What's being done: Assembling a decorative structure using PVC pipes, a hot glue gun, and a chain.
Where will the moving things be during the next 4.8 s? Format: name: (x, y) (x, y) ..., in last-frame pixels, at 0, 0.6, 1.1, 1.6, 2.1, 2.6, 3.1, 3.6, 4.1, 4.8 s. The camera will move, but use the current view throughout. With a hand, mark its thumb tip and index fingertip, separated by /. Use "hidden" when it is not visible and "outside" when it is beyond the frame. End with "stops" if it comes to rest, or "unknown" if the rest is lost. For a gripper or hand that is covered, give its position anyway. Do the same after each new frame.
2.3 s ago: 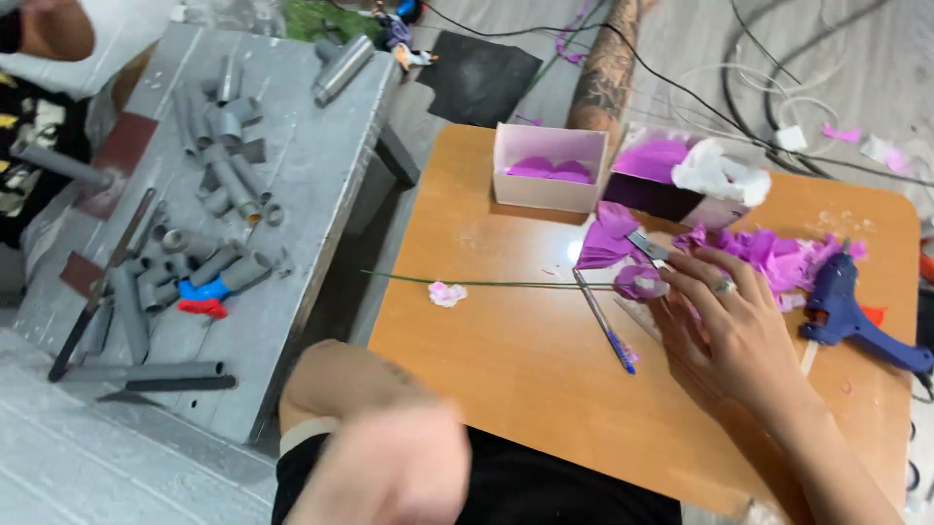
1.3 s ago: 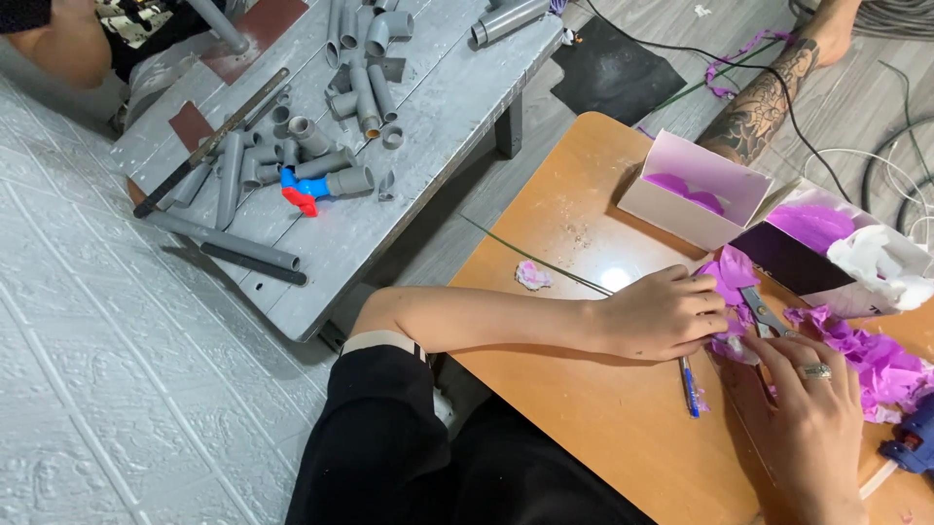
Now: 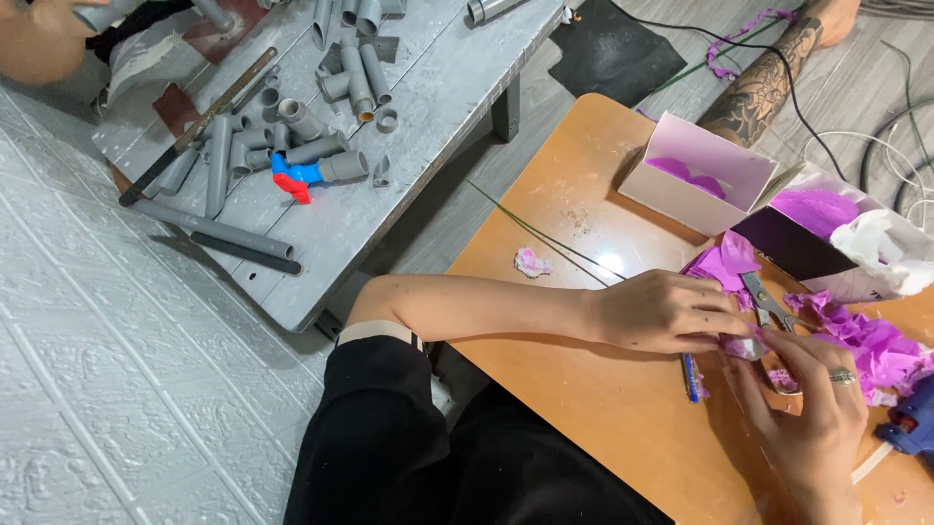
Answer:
purple paper flower with green wire stem: (740, 344) (747, 349) (750, 350) (750, 359) (747, 365) (755, 377) (758, 379) (763, 383) (757, 372) (756, 363)
left hand: (718, 346)/(747, 332) (719, 345)/(750, 341) (722, 345)/(754, 340) (725, 359)/(750, 352) (718, 353)/(753, 364) (741, 368)/(782, 378) (747, 364)/(780, 373) (743, 364)/(773, 375) (721, 354)/(761, 362) (722, 344)/(757, 355)
right hand: (739, 362)/(771, 335) (739, 368)/(777, 330) (745, 378)/(789, 342) (781, 367)/(802, 357) (767, 381)/(780, 358) (760, 397)/(761, 374) (762, 402)/(760, 371) (778, 404)/(762, 373) (782, 404)/(769, 365) (769, 407)/(775, 345)

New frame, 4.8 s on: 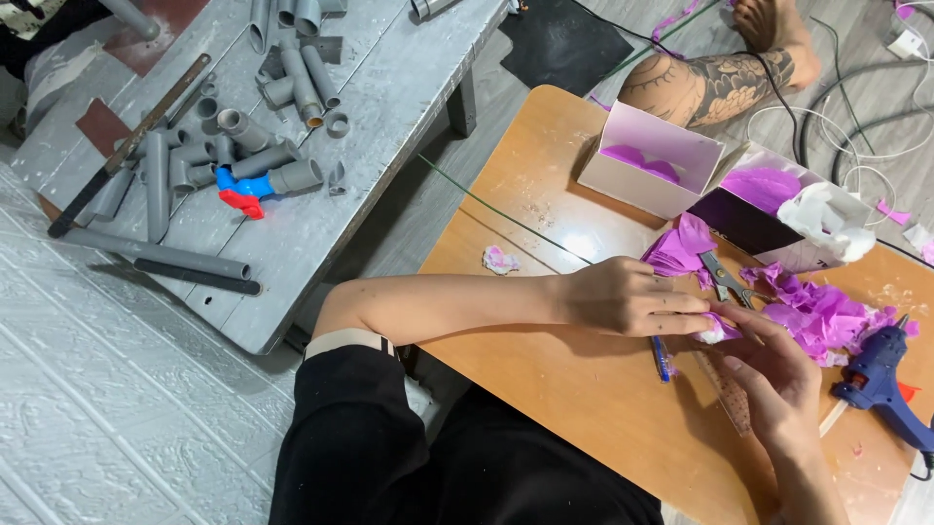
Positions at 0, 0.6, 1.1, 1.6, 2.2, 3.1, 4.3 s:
left hand: (682, 315)/(714, 322) (678, 314)/(713, 326) (677, 312)/(706, 323) (679, 313)/(704, 323) (681, 320)/(708, 328) (686, 342)/(708, 345) (686, 333)/(707, 341)
right hand: (729, 370)/(729, 311) (724, 369)/(722, 313) (722, 368)/(722, 313) (726, 366)/(725, 315) (726, 362)/(732, 316) (706, 367)/(724, 318) (704, 365)/(722, 317)

